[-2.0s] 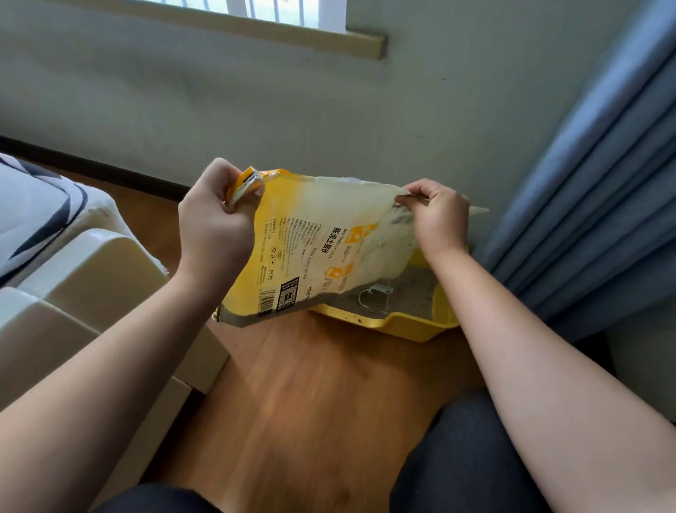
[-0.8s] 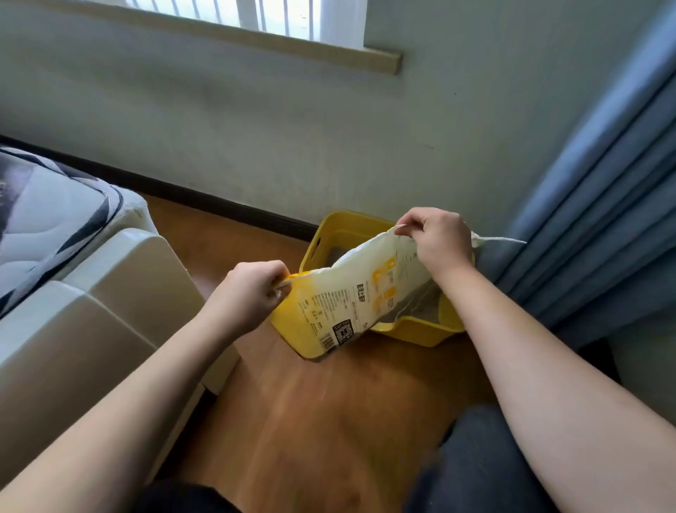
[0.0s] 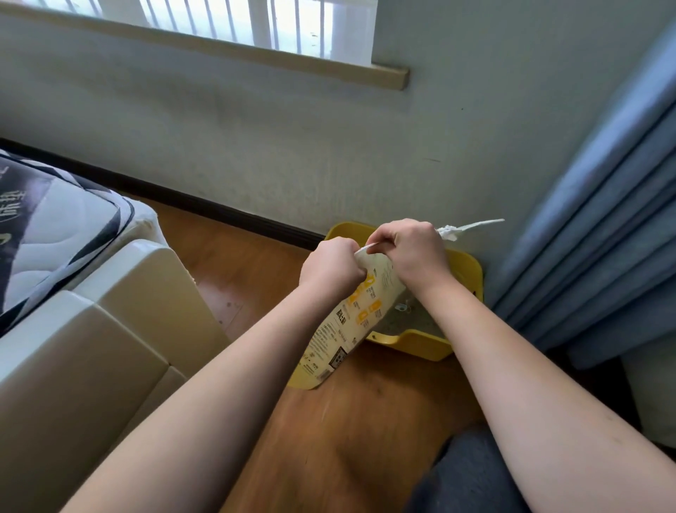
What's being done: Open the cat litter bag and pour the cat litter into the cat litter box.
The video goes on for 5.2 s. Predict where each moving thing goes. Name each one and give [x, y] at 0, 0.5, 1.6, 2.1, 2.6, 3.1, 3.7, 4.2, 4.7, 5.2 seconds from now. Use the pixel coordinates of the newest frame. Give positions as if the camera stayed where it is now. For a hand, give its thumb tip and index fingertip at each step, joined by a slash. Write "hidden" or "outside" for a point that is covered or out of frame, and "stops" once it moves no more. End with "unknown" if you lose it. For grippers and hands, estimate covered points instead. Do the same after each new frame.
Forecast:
white and yellow cat litter bag: [359, 307] [377, 272] [385, 218] [366, 227] [357, 229] [342, 232] [328, 276] [292, 296] [317, 302] [325, 286]
left hand: [364, 265]/[360, 266] [360, 249]/[352, 265] [321, 229]/[321, 231] [298, 251]/[297, 251] [286, 191]/[245, 164] [291, 173]/[276, 167] [321, 190]/[300, 202] [306, 212]/[284, 223] [293, 241]/[273, 245] [287, 259]/[269, 261]
right hand: [372, 241]/[369, 243] [490, 210]/[462, 234] [422, 239]/[424, 237] [413, 233]/[420, 225] [408, 231]/[414, 219] [393, 236]/[398, 220] [392, 255]/[394, 242] [357, 252]/[365, 188] [360, 228]/[359, 234] [363, 247]/[362, 262]

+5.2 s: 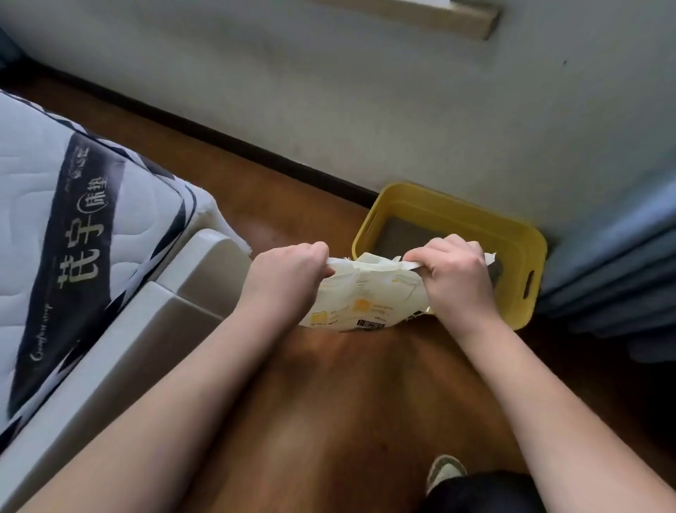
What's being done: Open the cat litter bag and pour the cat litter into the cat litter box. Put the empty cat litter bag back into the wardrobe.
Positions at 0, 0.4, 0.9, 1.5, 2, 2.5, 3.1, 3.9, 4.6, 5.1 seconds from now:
white and yellow cat litter bag: [364, 294] [359, 325] hidden hidden hidden hidden hidden hidden hidden hidden
left hand: [328, 262]/[310, 268] [249, 368]/[221, 354] unknown
right hand: [407, 258]/[405, 266] [421, 308]/[420, 288] unknown

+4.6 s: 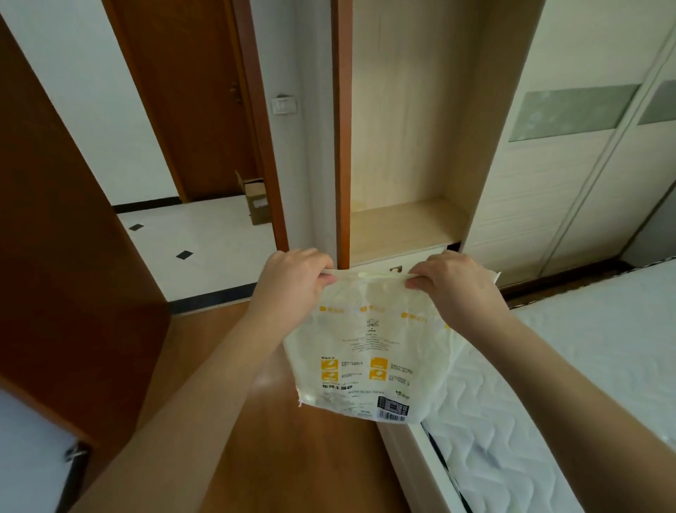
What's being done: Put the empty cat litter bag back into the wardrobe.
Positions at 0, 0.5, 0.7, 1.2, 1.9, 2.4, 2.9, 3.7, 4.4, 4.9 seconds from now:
white and yellow cat litter bag: [370, 345] [355, 303] [358, 291] [376, 273] [403, 259] [414, 252] [435, 251] [434, 230] [412, 220] [414, 218]
left hand: [334, 268]/[330, 269] [314, 211]/[311, 214] [326, 199]/[324, 202] [356, 194]/[353, 196] [382, 178]/[377, 178] [396, 172]/[394, 173] [426, 169]/[424, 168] [434, 164]/[433, 164] [410, 160]/[411, 160] [421, 160]/[422, 156]
right hand: [406, 273]/[408, 272] [362, 221]/[370, 228] [368, 212]/[375, 220] [388, 196]/[390, 201] [407, 185]/[409, 189] [418, 179]/[419, 183] [446, 182]/[444, 183] [450, 168]/[451, 174] [435, 169]/[431, 170] [433, 164]/[440, 164]

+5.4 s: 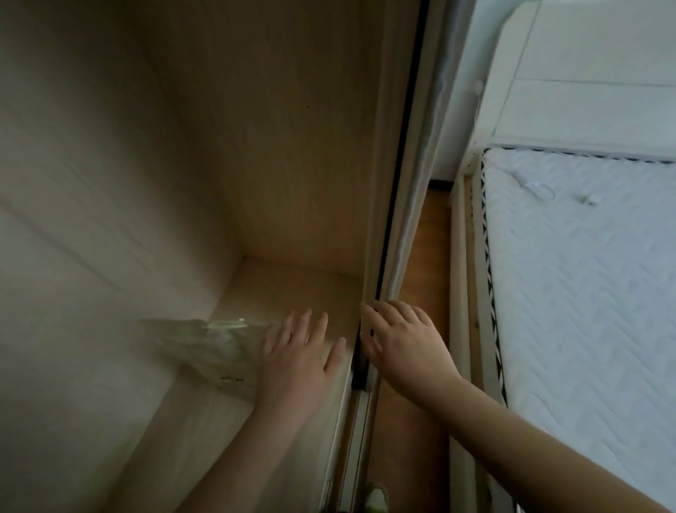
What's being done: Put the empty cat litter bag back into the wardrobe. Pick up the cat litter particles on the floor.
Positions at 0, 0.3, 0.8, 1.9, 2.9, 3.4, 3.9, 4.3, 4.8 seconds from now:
left hand: [342, 338]/[325, 306] [392, 334]/[375, 303] [498, 380]/[484, 334] unknown
right hand: [362, 336]/[362, 308] [417, 345]/[423, 317] [510, 386]/[525, 354] unknown

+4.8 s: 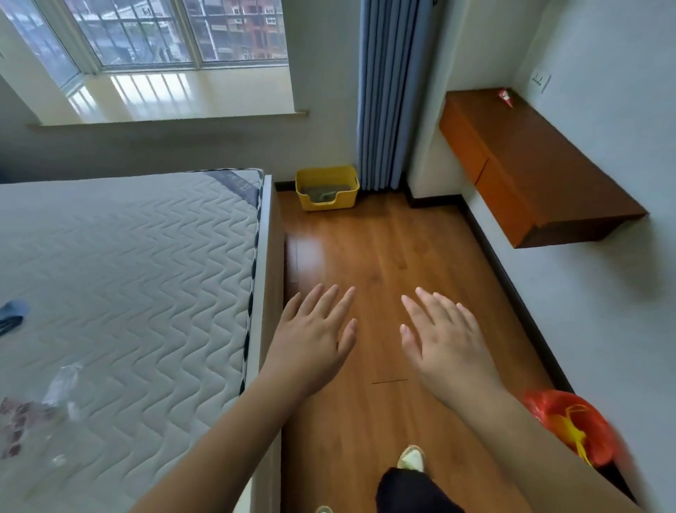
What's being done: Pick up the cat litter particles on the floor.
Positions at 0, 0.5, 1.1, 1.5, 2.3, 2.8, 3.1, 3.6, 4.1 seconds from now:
left hand: [353, 321]/[353, 281] [418, 196]/[406, 177] [395, 137]/[385, 131] [385, 110]/[378, 101] [398, 96]/[390, 88] [357, 103]/[347, 103] [347, 101]/[337, 104] [361, 120]/[353, 116] [380, 154]/[376, 151]
right hand: [407, 324]/[402, 290] [449, 196]/[435, 187] [412, 142]/[405, 140] [401, 111]/[399, 111] [408, 95]/[404, 95] [368, 98]/[365, 95] [362, 97]/[359, 94] [372, 120]/[369, 116] [390, 161]/[392, 155]

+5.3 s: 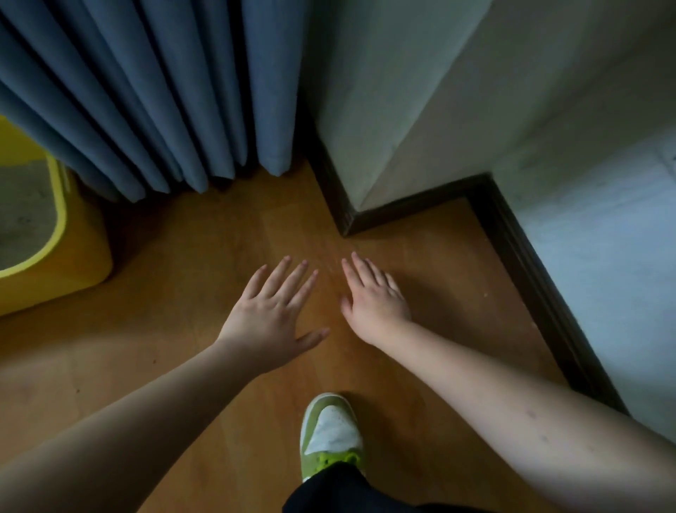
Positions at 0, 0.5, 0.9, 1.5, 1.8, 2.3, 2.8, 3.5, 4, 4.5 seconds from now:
left hand: [332, 328]/[314, 270] [357, 315]/[343, 270] [378, 294]/[367, 256] [328, 252]/[351, 258] [315, 246]/[344, 252] [301, 249]/[330, 253] [308, 266]/[343, 274] [305, 270]/[335, 275] [295, 279]/[324, 281] [295, 277]/[324, 280]
right hand: [341, 293]/[345, 253] [392, 292]/[406, 266] [399, 296]/[413, 276] [396, 261]/[400, 250] [386, 246]/[388, 243] [389, 238]/[389, 240] [332, 287]/[329, 279] [378, 257]/[381, 251] [383, 255]/[382, 254] [356, 255]/[356, 249]

